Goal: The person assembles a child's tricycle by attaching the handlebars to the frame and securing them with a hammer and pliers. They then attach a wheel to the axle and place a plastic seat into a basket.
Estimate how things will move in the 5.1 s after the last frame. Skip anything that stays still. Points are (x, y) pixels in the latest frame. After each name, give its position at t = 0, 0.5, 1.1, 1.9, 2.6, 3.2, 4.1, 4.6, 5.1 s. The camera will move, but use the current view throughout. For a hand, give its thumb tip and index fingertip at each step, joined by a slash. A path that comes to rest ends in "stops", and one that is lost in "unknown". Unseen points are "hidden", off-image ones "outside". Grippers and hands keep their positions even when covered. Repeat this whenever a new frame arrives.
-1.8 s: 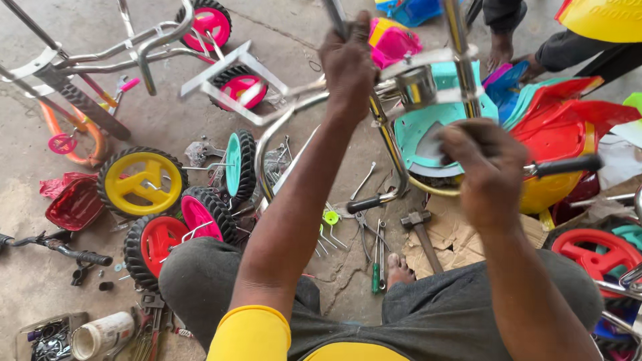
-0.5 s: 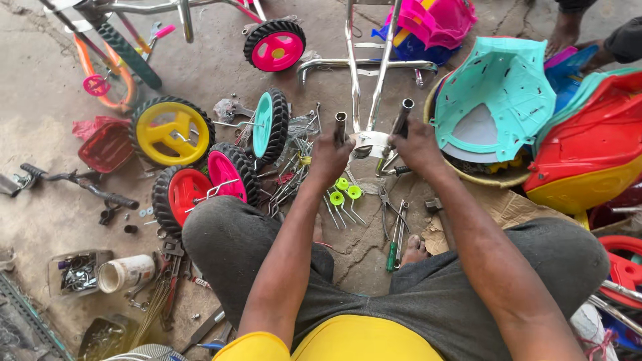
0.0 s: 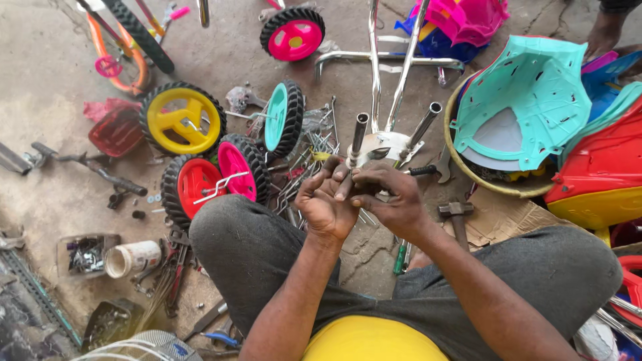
teal wheel with crank axle: (283, 117) (283, 117) (283, 117) (275, 91) (273, 35) (432, 127) (410, 120) (433, 140) (440, 151)
lime green plastic bushing: (356, 180) (356, 180) (356, 180) (357, 183) (376, 196) (543, 179) (434, 138) (452, 163) (463, 164)
left hand: (320, 175)/(338, 158) (304, 171)/(327, 151) (300, 138)/(297, 136) (287, 110)/(267, 109) (270, 97)/(228, 53) (414, 181)/(394, 158) (401, 188)/(377, 165) (413, 206)/(393, 182) (427, 217)/(404, 194)
right hand: (354, 202)/(355, 177) (340, 193)/(337, 175) (352, 170)/(348, 159) (360, 198)/(351, 183) (381, 193)/(371, 179) (571, 183)/(563, 174) (428, 161)/(456, 133) (453, 179)/(470, 161) (459, 182)/(480, 168)

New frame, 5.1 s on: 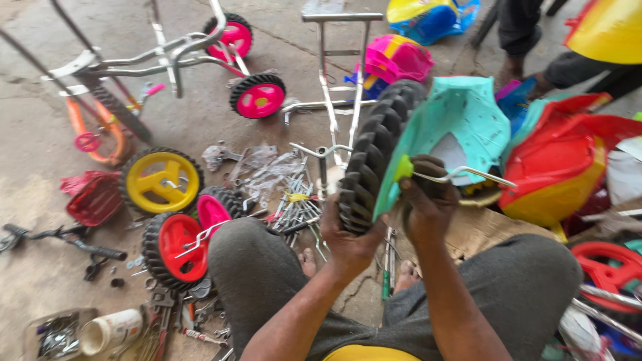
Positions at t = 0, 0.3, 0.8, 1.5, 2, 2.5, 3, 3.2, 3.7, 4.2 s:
teal wheel with crank axle: (383, 158) (412, 156) (488, 161) (469, 170) (473, 178) (469, 181) (439, 184) (439, 188) (417, 186) (394, 189)
lime green plastic bushing: (403, 167) (434, 175) hidden hidden hidden hidden (460, 198) (454, 196) (437, 190) (419, 184)
lime green plastic bushing: (336, 224) (336, 224) (336, 224) (371, 219) (354, 159) (374, 164) (387, 176) (392, 181) (399, 182) hidden
left hand: (384, 215)/(362, 198) (422, 222)/(395, 189) (316, 214)/(316, 212) (374, 222)/(364, 213) (339, 163)/(355, 151) (373, 175)/(366, 156) (388, 185)/(391, 166) (385, 179)/(390, 169) (389, 181)/(407, 181) (382, 183)/(404, 185)
right hand: (405, 184)/(417, 169) (448, 167)/(433, 159) (477, 156)/(459, 149) (492, 173)/(476, 164) (507, 182)/(496, 169) (516, 186)/(490, 170) (485, 189)/(465, 180) (482, 194)/(464, 181) (450, 185)/(439, 173) (420, 201)/(429, 180)

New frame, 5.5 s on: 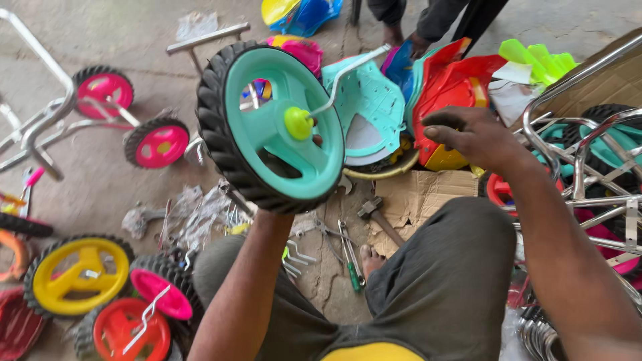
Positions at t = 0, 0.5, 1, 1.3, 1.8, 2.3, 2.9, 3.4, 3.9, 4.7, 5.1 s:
teal wheel with crank axle: (273, 125) (265, 124) (266, 129) (271, 137) (272, 130) (268, 137) (306, 129) (338, 112) (312, 138) (311, 151) (314, 158)
lime green plastic bushing: (298, 122) (287, 117) (285, 122) (290, 129) (293, 123) (290, 129) (329, 130) (356, 113) (329, 137) (326, 149) (330, 156)
stack of plastic seats with teal top: (366, 112) (362, 106) (365, 101) (361, 100) (330, 56) (317, 62) stops
left hand: (273, 130)/(298, 122) (270, 125)/(290, 119) (271, 133)/(288, 128) (273, 136)/(288, 131) (274, 140)/(288, 137) (278, 141)/(290, 139) (298, 133)/(309, 132) (324, 121)/(331, 121) (295, 149)/(298, 140) (293, 160)/(294, 154) (300, 165)/(304, 159)
right hand: (432, 134)/(429, 126) (391, 138)/(398, 137) (386, 139)/(399, 137) (386, 131)/(398, 124) (357, 85)/(376, 89) (349, 142)/(361, 142) (372, 198)/(371, 187) (379, 177)/(378, 168) (372, 172)/(362, 169) (374, 185)/(373, 186) (373, 171)/(367, 165)

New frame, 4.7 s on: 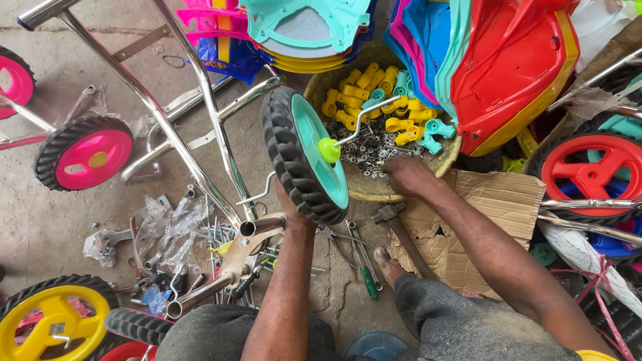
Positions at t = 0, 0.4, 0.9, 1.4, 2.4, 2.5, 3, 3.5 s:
teal wheel with crank axle: (306, 155) (310, 162) (325, 163) (323, 159) (308, 139) (307, 141) (295, 146) (303, 157)
lime green plastic bushing: (328, 150) (333, 158) (351, 160) (347, 156) (344, 140) (343, 141) (326, 139) (329, 152)
left hand: (282, 170)/(283, 164) (292, 173)/(298, 166) (295, 171)/(300, 162) (307, 165)/(312, 158) (287, 152)/(294, 152) (282, 152)/(291, 151) (273, 158)/(284, 158) (278, 168)/(288, 165)
right hand: (388, 176)/(386, 174) (385, 156)/(377, 147) (377, 160)/(372, 158) (396, 155)/(389, 151) (404, 175)/(404, 165) (408, 173)/(407, 164) (403, 154)/(401, 150) (393, 151)/(392, 152)

